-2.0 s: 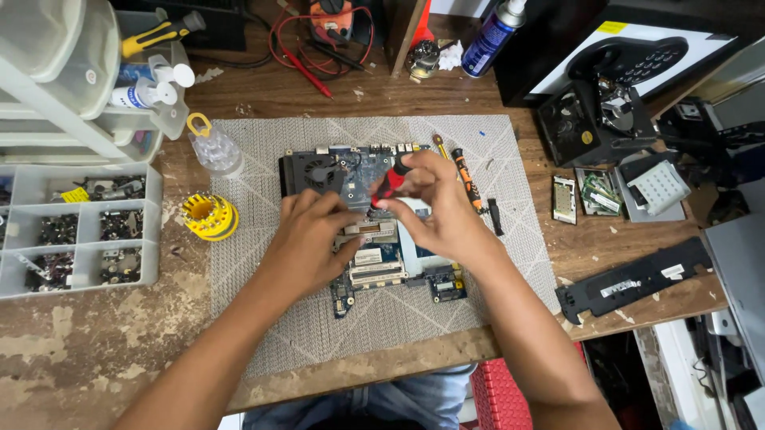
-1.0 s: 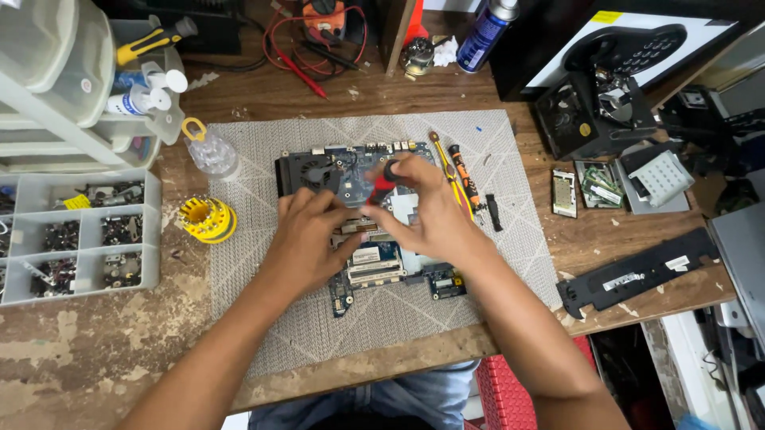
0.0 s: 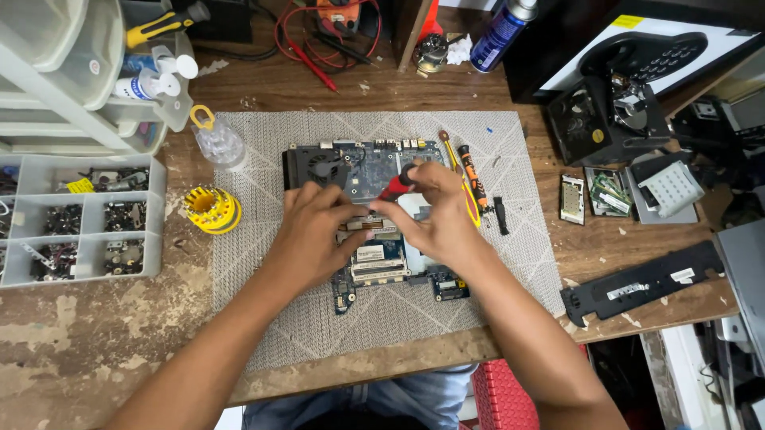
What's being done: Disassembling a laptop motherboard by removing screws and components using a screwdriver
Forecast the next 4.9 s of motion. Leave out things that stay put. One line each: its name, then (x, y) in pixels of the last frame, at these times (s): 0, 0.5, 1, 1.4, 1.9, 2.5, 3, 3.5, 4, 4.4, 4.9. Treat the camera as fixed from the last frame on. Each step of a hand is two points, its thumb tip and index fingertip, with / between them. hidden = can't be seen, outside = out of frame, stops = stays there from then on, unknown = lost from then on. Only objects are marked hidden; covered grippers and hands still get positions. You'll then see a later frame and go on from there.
red and black screwdriver: (396, 188) (389, 183) (389, 187) (392, 183) (394, 181) (392, 187) (398, 181) (412, 175) (412, 176) (404, 179) (396, 191)
right hand: (377, 205)/(413, 172) (371, 206)/(404, 166) (372, 206)/(396, 167) (372, 203)/(398, 167) (377, 201)/(412, 164) (370, 209)/(398, 173) (382, 200)/(417, 156) (396, 194)/(441, 136) (392, 196)/(437, 137) (390, 201)/(425, 150) (387, 209)/(402, 165)

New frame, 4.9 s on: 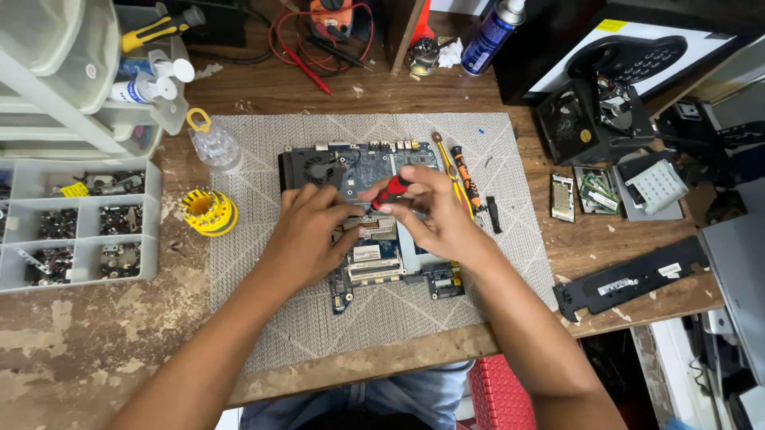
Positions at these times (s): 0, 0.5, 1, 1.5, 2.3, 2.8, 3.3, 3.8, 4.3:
red and black screwdriver: (392, 190) (391, 183) (395, 187) (362, 204) (404, 176) (422, 166) (411, 174) (404, 182) (396, 189)
left hand: (356, 233)/(359, 218) (353, 233)/(361, 219) (327, 218)/(335, 195) (247, 270)/(261, 273) (326, 222)/(327, 205) (343, 219)/(342, 208) (331, 225)/(326, 216) (333, 224)/(328, 210) (321, 248)/(344, 212)
right hand: (384, 208)/(398, 164) (379, 206)/(407, 160) (380, 201)/(422, 153) (340, 225)/(398, 153) (390, 187)/(462, 124) (406, 176)/(481, 117) (394, 185)/(462, 122) (385, 197)/(441, 130) (378, 211)/(434, 147)

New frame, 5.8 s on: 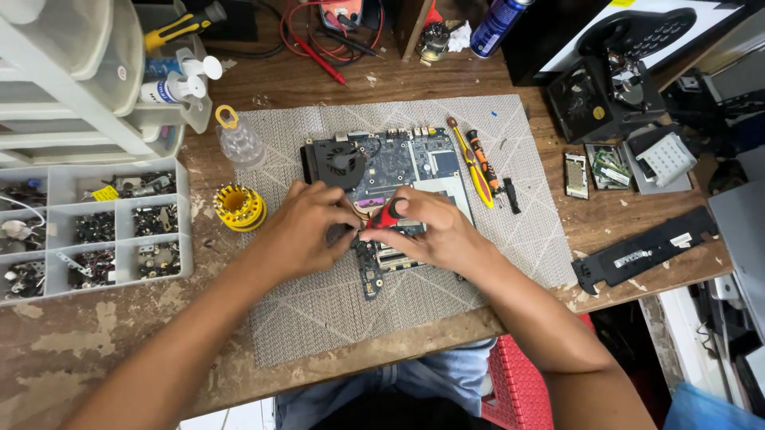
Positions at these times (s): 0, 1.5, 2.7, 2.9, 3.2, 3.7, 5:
right hand: (380, 238)/(395, 209) (376, 233)/(395, 209) (377, 228)/(388, 199) (367, 228)/(395, 199) (366, 226)/(386, 196) (359, 227)/(388, 195) (371, 237)/(385, 216)

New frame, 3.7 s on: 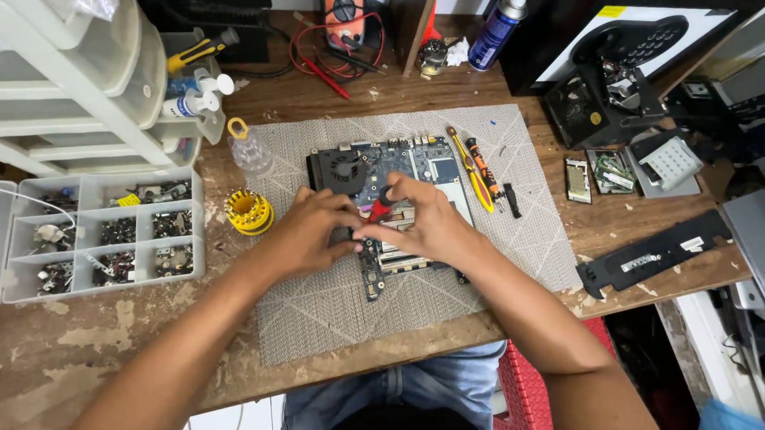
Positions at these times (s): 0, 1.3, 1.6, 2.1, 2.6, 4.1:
left hand: (356, 250)/(356, 244) (357, 251)/(361, 240) (353, 253)/(359, 241) (318, 237)/(321, 238) (305, 268)/(316, 260) (351, 232)/(358, 221)
right hand: (358, 227)/(383, 194) (369, 236)/(380, 214) (372, 231)/(384, 207) (365, 235)/(380, 204) (371, 227)/(384, 199) (372, 223)/(387, 190)

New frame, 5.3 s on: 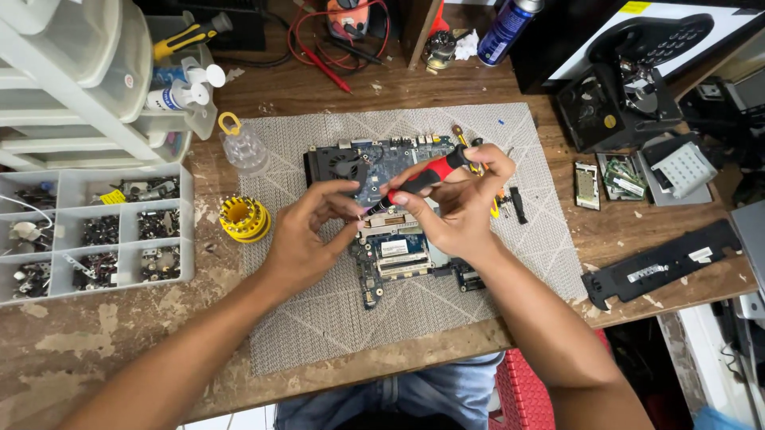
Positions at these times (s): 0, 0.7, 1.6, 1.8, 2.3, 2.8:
red and black screwdriver: (421, 179) (419, 180) (419, 180) (420, 175) (423, 164) (427, 161)
right hand: (397, 198)/(462, 156) (399, 197)/(464, 159) (399, 199)/(462, 158) (401, 192)/(462, 143) (405, 182)/(468, 123) (410, 180)/(475, 117)

